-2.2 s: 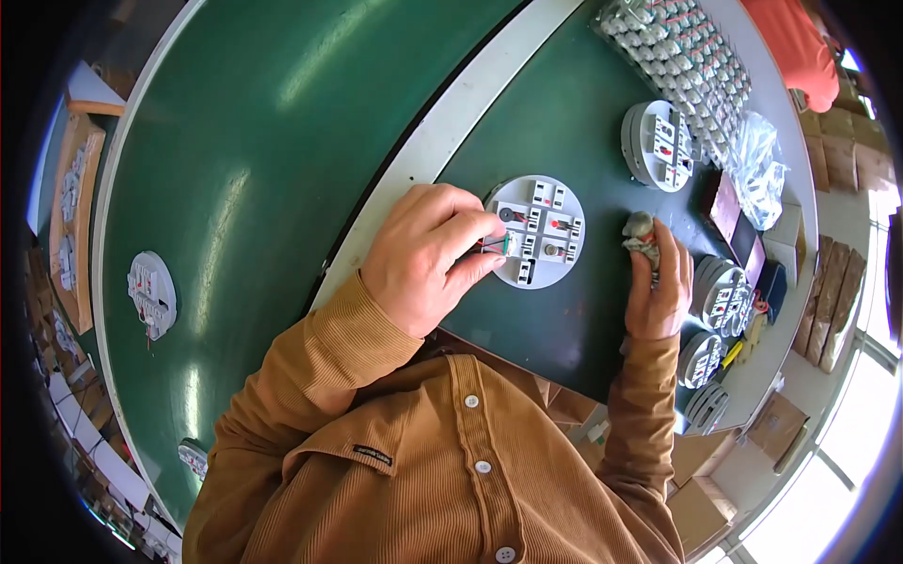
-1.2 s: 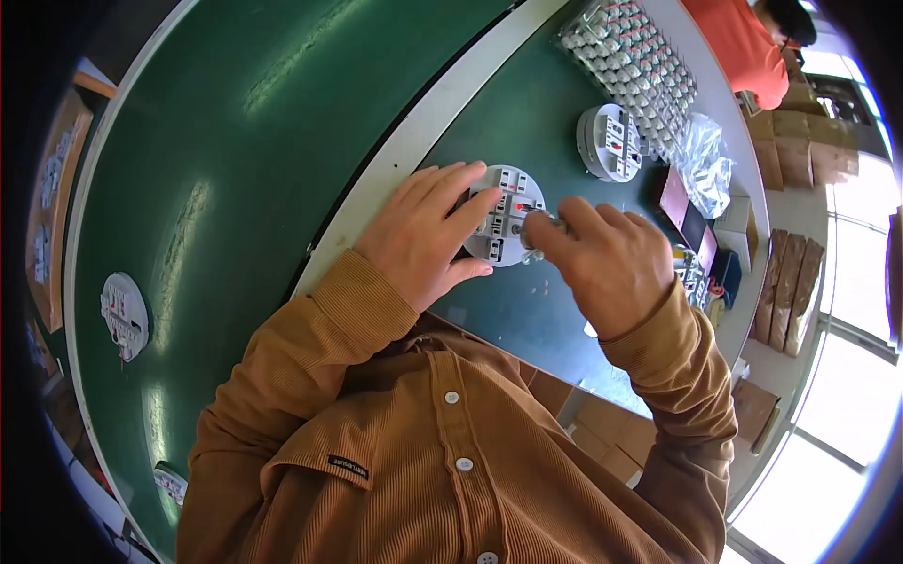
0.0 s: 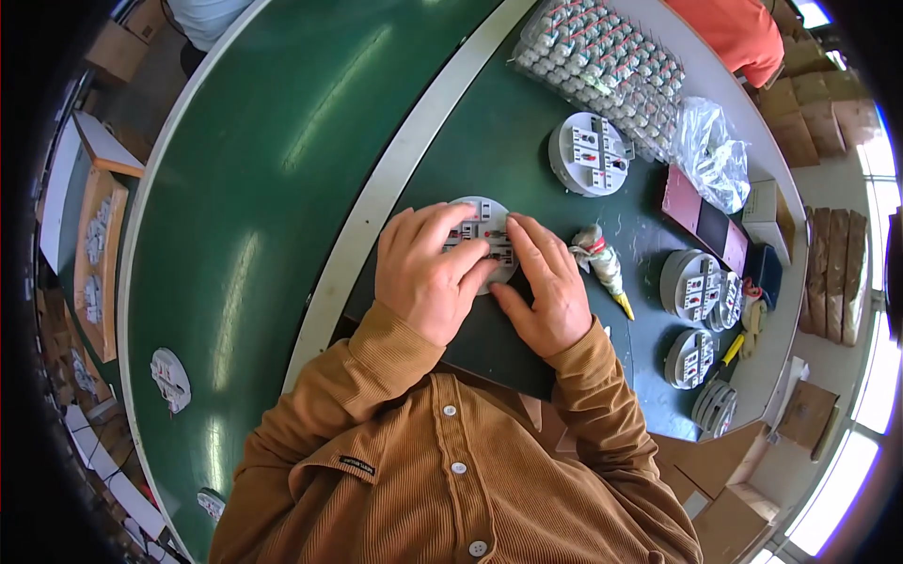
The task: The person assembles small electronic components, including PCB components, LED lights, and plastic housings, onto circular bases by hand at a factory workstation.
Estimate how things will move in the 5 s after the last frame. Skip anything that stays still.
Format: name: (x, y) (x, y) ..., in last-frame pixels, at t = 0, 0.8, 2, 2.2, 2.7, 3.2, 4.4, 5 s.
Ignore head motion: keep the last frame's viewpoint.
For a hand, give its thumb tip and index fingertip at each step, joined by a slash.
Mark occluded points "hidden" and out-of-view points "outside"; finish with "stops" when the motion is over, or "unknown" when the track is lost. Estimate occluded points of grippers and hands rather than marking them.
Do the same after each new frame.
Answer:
round grey plastic base: (477, 245) (478, 236) (464, 236) (463, 236) (321, 144) (288, 172) hidden hidden
round grey plastic base: (171, 379) (171, 379) (171, 379) (171, 379) (171, 379) (171, 379) (470, 253) (510, 254)
left hand: (486, 268)/(483, 253) (461, 180)/(435, 211) (435, 192)/(422, 223) (429, 192)/(414, 227) (281, 170)/(271, 154) (318, 97)/(311, 68) (435, 238)/(444, 218) (504, 301)/(512, 214)
right hand: (498, 289)/(511, 222) (523, 214)/(490, 224) (533, 211)/(493, 211) (529, 211)/(490, 210) (501, 223)/(472, 210) (482, 250)/(466, 234) (647, 132)/(646, 130) (658, 237)/(653, 216)

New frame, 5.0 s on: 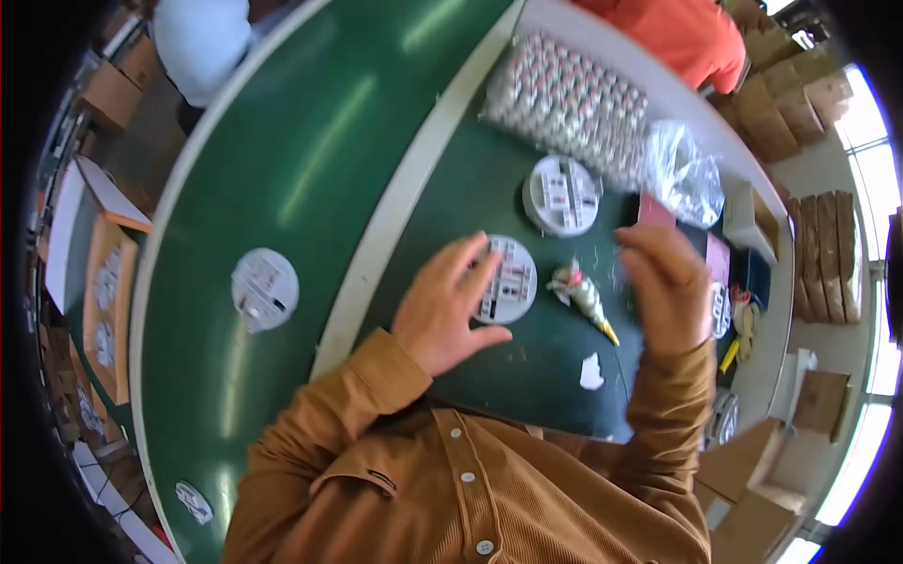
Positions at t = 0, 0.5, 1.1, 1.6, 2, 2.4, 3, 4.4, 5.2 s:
glue tube with yellow tip: (584, 298) (584, 298) (584, 298) (584, 298) (584, 298) (584, 298) (541, 304) (529, 277) (593, 298)
small motor with wires: hidden hidden hidden hidden (479, 301) (465, 301) (472, 298) hidden (464, 278)
left hand: (497, 330)/(498, 254) (485, 336)/(492, 265) (489, 329)/(494, 263) (481, 337)/(479, 254) (468, 336)/(469, 242) (469, 331)/(469, 242) (459, 310)/(466, 267) (482, 316)/(477, 262) (485, 314)/(479, 261)
right hand: (622, 261)/(616, 243) (514, 314)/(510, 299) (633, 130)/(646, 128) (588, 240)/(582, 209) (486, 316)/(471, 291) (486, 312)/(467, 296) (550, 320)/(541, 271) (527, 299)/(528, 276) (554, 237)/(482, 222)

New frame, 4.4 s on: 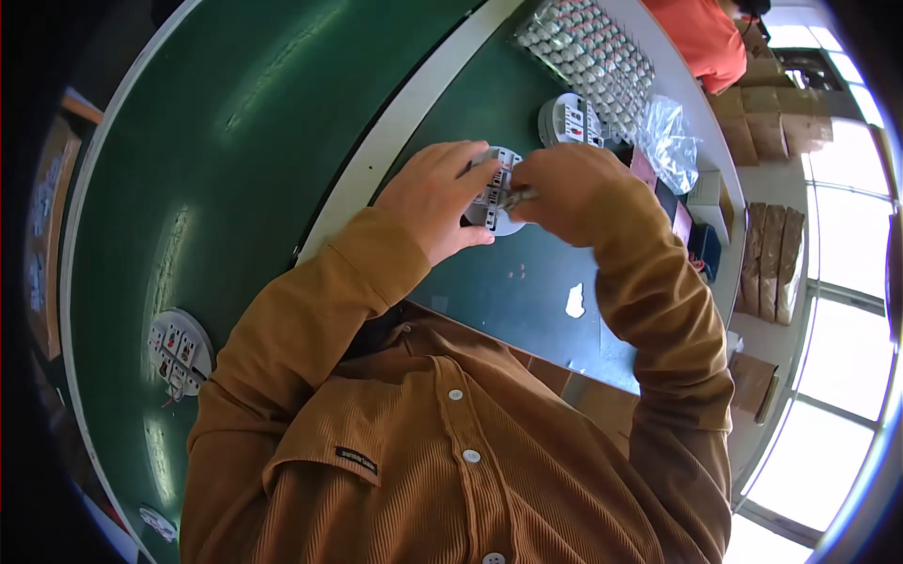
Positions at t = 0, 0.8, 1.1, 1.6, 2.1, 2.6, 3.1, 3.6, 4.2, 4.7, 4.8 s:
round grey plastic base: (492, 190) (507, 181) (495, 179) (472, 180) (454, 177) (462, 182) (463, 180) (463, 172) (364, 71) hidden hidden
glue tube with yellow tip: (536, 195) (589, 229) stops
left hand: (478, 228)/(493, 169) (499, 223)/(511, 165) (503, 216)/(505, 190) (512, 204)/(500, 178) (466, 120)/(426, 153) (468, 116)/(425, 156) (473, 115)/(428, 156) (470, 109)/(433, 146) (371, 68)/(337, 68) (335, 131)/(328, 89) (394, 168)/(395, 124)
right hand: (534, 216)/(534, 194) (573, 160)/(506, 130) (554, 163)/(495, 129) (522, 151)/(467, 140) (518, 169)/(471, 155) (517, 176)/(477, 152) (519, 176)/(481, 152) (520, 166)/(480, 145) (502, 183)/(460, 160) (461, 177)/(436, 162) (486, 239)/(464, 222)

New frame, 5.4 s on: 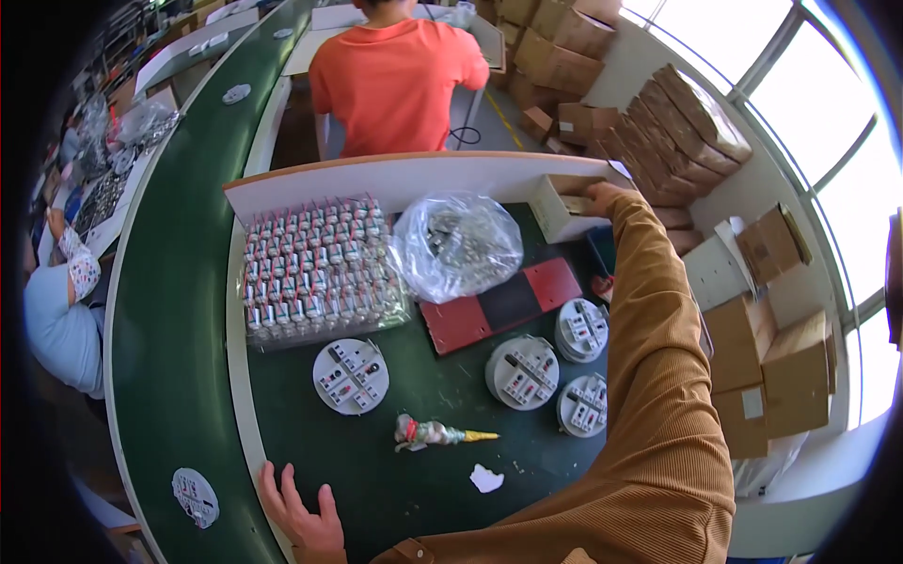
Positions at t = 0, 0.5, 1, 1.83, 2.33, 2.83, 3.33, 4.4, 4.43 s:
round grey plastic base: (195, 498) (195, 498) (195, 498) (195, 498) (195, 498) (195, 498) (195, 498) (297, 478) (309, 483)
right hand: (588, 211)/(586, 198) (586, 214)/(579, 196) (588, 180)/(594, 197) (588, 173)/(592, 196) (591, 171)/(596, 191) (589, 209)/(565, 187) (590, 197)/(576, 183) (403, 479)/(385, 466) (393, 481)/(374, 468)

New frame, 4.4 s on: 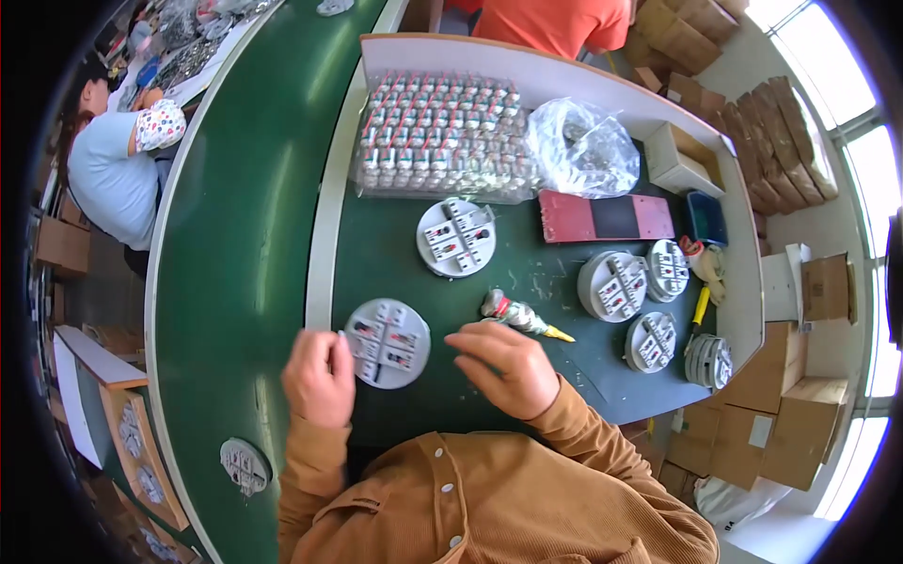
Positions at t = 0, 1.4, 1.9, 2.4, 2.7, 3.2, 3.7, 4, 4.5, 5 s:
round grey plastic base: (387, 343) (423, 349) stops
glue tube with yellow tip: (521, 316) (521, 316) (521, 316) (521, 316) (521, 316) (521, 316) (521, 316) (521, 316) (427, 360) (495, 346)
left hand: (337, 344)/(336, 351) (439, 379)/(417, 327) (433, 387)/(408, 333) (438, 386)/(418, 333) (440, 382)/(417, 326) (433, 382)/(389, 321) (431, 375)/(389, 320) (416, 372)/(399, 343) (410, 365)/(400, 344) (419, 364)/(397, 332)
right hand: (468, 362)/(455, 342) (489, 368)/(475, 362) (447, 362)/(440, 357) (496, 126)/(516, 121) (505, 110)/(518, 96) (430, 370)/(409, 360) (420, 369)/(399, 358) (536, 324)/(532, 295) (452, 360)/(427, 338) (499, 348)/(487, 332)

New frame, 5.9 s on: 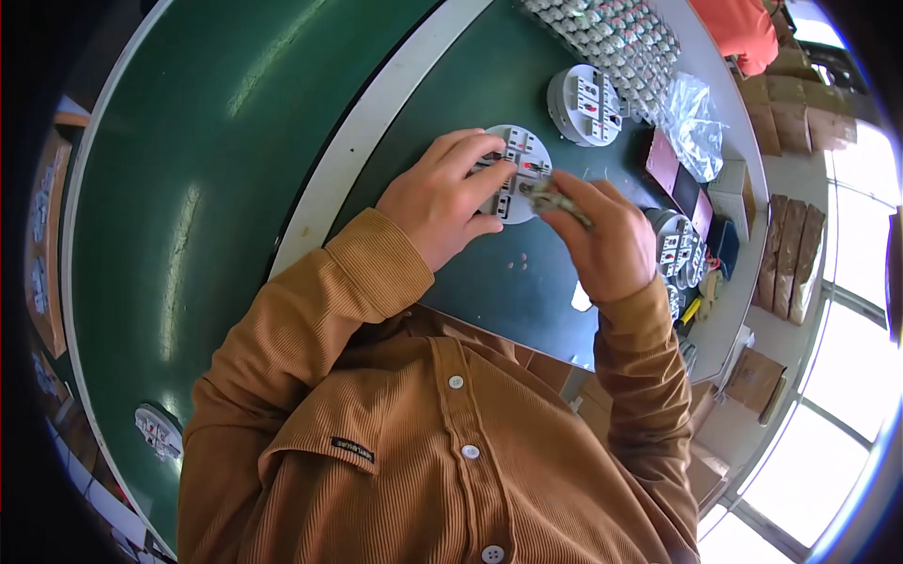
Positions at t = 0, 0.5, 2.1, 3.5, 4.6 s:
round grey plastic base: (508, 175) (508, 175) (566, 173) (437, 173) (444, 165)
glue tube with yellow tip: (562, 204) (585, 183) hidden (603, 221) (603, 221)
right hand: (561, 226)/(559, 201) (545, 194)/(535, 172) (582, 149)/(549, 127) (497, 197)/(464, 168) (514, 182)/(480, 154)

